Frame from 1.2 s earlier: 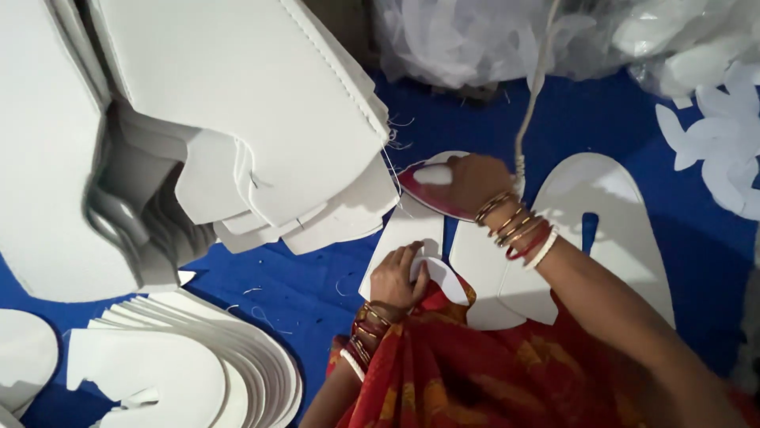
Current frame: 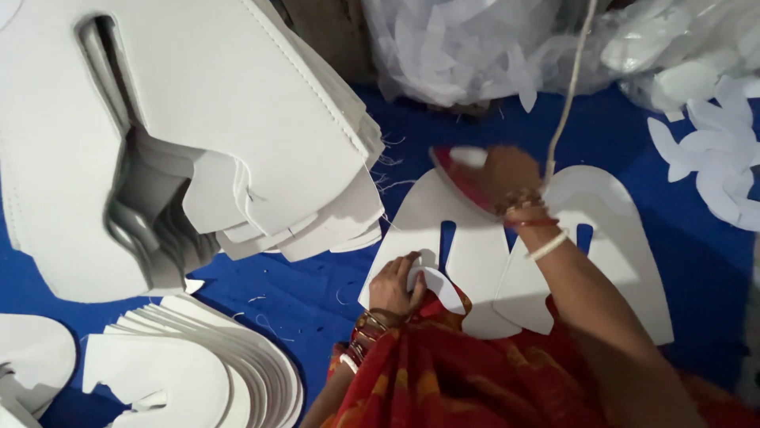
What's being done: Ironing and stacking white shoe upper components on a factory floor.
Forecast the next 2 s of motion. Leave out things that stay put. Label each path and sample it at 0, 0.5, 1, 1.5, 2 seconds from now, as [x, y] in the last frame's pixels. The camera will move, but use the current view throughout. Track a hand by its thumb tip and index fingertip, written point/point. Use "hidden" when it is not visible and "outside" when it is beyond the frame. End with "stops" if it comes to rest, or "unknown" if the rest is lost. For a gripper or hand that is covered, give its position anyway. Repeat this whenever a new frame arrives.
red and white electric iron: [477, 176] [429, 198] [429, 200] [444, 199] [598, 185]
right hand: [451, 166]/[490, 173] [397, 189]/[430, 186] [393, 196]/[427, 190] [419, 196]/[448, 187] [609, 156]/[613, 167]

